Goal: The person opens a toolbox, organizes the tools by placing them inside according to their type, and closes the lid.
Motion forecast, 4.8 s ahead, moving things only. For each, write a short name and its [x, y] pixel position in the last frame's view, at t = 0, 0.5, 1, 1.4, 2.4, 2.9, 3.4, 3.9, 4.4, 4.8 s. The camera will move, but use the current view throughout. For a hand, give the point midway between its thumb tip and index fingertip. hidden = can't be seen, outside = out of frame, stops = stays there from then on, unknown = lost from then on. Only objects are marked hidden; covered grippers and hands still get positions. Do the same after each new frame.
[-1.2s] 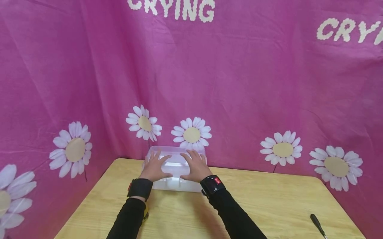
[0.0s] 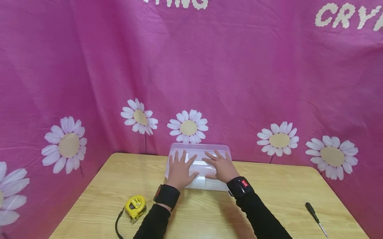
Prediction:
translucent white plastic toolbox: [199, 169] [212, 178] [215, 186] [217, 192] stops
right hand: [205, 166] [218, 176] unknown

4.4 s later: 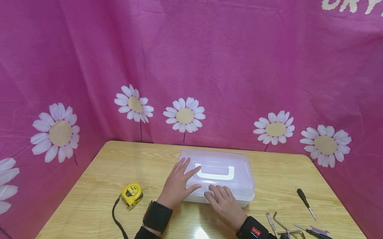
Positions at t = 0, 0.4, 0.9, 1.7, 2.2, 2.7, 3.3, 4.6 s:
translucent white plastic toolbox: [215, 179] [215, 179] [215, 179] [215, 180] [215, 180] [215, 181] [213, 187] [213, 189]
right hand: [212, 192] [210, 202] [214, 213] [245, 176] [244, 180] [244, 181] [245, 181] [251, 161]

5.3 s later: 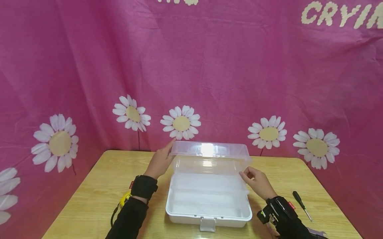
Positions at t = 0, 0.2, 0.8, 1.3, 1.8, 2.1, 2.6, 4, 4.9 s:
left hand: [179, 144] [179, 148] [178, 160] [177, 156] [178, 156] [178, 157] [177, 160] [179, 164] [178, 166]
right hand: [241, 173] [242, 172] [246, 164] [244, 159] [243, 158] [241, 159] [241, 161] [238, 167] [243, 170]

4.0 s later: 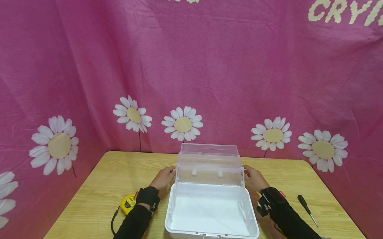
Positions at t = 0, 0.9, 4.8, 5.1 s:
black-handled screwdriver: [307, 209] [307, 209] [228, 189] [237, 187]
right hand: [241, 169] [246, 173] [226, 190] [235, 191]

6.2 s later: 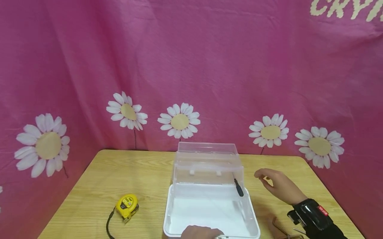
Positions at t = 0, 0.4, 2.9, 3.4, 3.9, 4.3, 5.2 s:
clear tester screwdriver: [271, 229] [271, 229] [219, 193] [220, 193] [217, 194] [212, 195] [211, 195]
right hand: [256, 178] [268, 205] [223, 190] [222, 191] [223, 190] [225, 188] [296, 219]

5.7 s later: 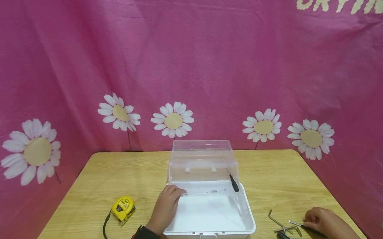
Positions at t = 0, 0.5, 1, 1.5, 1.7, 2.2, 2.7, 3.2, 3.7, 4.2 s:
black-handled screwdriver: [308, 228] [302, 222] [257, 170] [200, 180] [200, 182] [201, 181] stops
left hand: [186, 192] [186, 192] [186, 191] [186, 191] [187, 191] [186, 191] [187, 191] [187, 192] [184, 164] [187, 164]
right hand: [301, 220] [295, 217] [250, 170] [202, 178] [201, 181] [202, 180] [201, 179] [213, 177] [258, 182] [295, 209]

